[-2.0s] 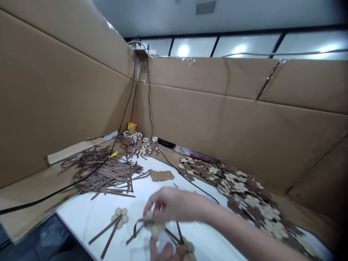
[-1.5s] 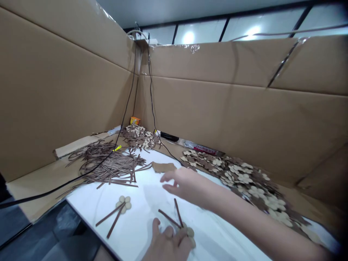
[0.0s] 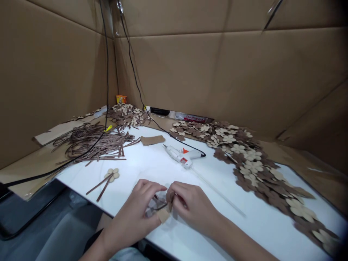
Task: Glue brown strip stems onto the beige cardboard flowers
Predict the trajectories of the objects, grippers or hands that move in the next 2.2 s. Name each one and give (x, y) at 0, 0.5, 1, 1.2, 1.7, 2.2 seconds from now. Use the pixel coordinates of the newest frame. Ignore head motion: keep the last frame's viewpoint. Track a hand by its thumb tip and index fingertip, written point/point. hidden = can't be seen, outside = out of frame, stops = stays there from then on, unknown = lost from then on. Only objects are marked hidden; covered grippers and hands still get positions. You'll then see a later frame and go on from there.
beige and brown flower with two stems: (170, 199) (174, 192) (176, 186) (175, 187) (179, 184) (182, 178)
left hand: (164, 211)/(168, 190) (166, 194)/(167, 199) (171, 195)/(170, 196) (167, 189)/(169, 196) (164, 183)/(170, 200) (170, 193)/(172, 200)
right hand: (179, 197)/(172, 203) (176, 192)/(178, 202) (174, 192)/(178, 200) (172, 192)/(171, 197) (173, 184)/(174, 194) (177, 179)/(177, 188)

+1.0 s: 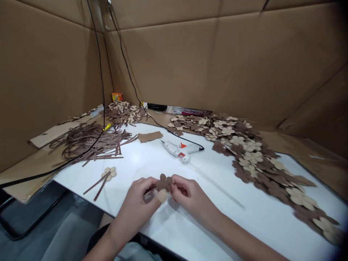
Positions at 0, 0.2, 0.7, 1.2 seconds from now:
beige and brown flower with two stems: (164, 183) (164, 184) (166, 181) (169, 175)
left hand: (166, 191)/(166, 192) (162, 185)/(164, 193) (158, 181)/(165, 197) (164, 190)/(168, 196)
right hand: (170, 188)/(174, 196) (167, 188)/(167, 194) (169, 181)/(170, 190) (171, 176)/(172, 184)

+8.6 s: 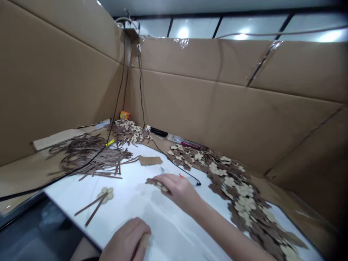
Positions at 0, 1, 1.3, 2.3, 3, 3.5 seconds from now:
beige cardboard flower: hidden hidden (146, 209) (152, 205) stops
beige cardboard flower: hidden hidden hidden (146, 212) (148, 218) (148, 218)
large beige cardboard flower: hidden (137, 232) (137, 232) (166, 229) stops
right hand: (164, 185)/(155, 179) (123, 222)/(124, 210) (144, 190)/(141, 194) (160, 217)/(149, 198) (195, 185)/(180, 173) (180, 186)/(173, 179)

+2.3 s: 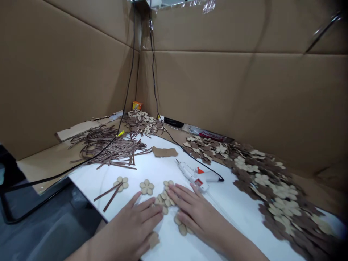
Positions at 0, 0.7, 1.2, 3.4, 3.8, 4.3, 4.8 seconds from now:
white hot glue gun: (197, 176) (197, 177) (198, 179) hidden (204, 179) (205, 202) (205, 204)
beige cardboard flower: (162, 204) (165, 210) stops
left hand: (155, 236)/(170, 218) (135, 198)/(146, 189) (143, 209)/(152, 192) (141, 214)/(152, 192) (141, 209)/(153, 191) (137, 207)/(151, 192) (140, 206)/(150, 188)
right hand: (177, 212)/(165, 191) (217, 180)/(199, 166) (199, 180)/(191, 172) unknown

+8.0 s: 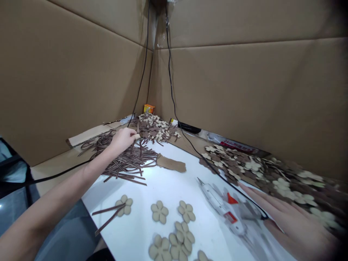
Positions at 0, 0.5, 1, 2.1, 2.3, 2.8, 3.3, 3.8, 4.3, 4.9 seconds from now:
thin brown strip stem: (139, 139) (136, 153) (170, 247) (165, 214) (165, 214) (166, 219) (162, 219) (158, 220) (159, 215) (159, 215)
left hand: (139, 136)/(137, 140) (142, 143)/(141, 145) (186, 219)/(189, 224) (172, 203)/(177, 213) (171, 204)/(178, 213) (174, 210)/(172, 221) (171, 208)/(174, 218) (168, 212)/(168, 223) (162, 206)/(169, 214) (169, 212)/(165, 227)
right hand: (262, 213)/(239, 187) (256, 226)/(234, 202) (188, 221)/(183, 215) (173, 197)/(170, 200) (173, 195)/(169, 197) (172, 202)/(168, 207) (171, 199)/(167, 207) (165, 200)/(167, 207) (166, 196)/(168, 202) (169, 194)/(170, 201)

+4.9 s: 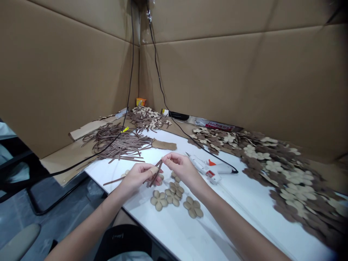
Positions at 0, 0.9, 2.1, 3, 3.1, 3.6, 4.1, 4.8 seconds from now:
thin brown strip stem: (156, 173) (156, 168) (154, 175) (154, 173) (158, 166) (157, 164) (157, 167) (156, 168)
left hand: (163, 167)/(161, 179) (159, 167)/(157, 179) (157, 168)/(163, 173) (157, 163)/(159, 162) (159, 165)/(161, 166) (159, 162)/(157, 169) (157, 162)/(156, 171) (157, 165)/(157, 173)
right hand: (162, 157)/(164, 164) (160, 161)/(163, 168) (162, 162)/(163, 167) (159, 163)/(162, 169) (158, 163)/(161, 168) (160, 161)/(160, 167) (159, 159)/(161, 167) (158, 163)/(160, 171)

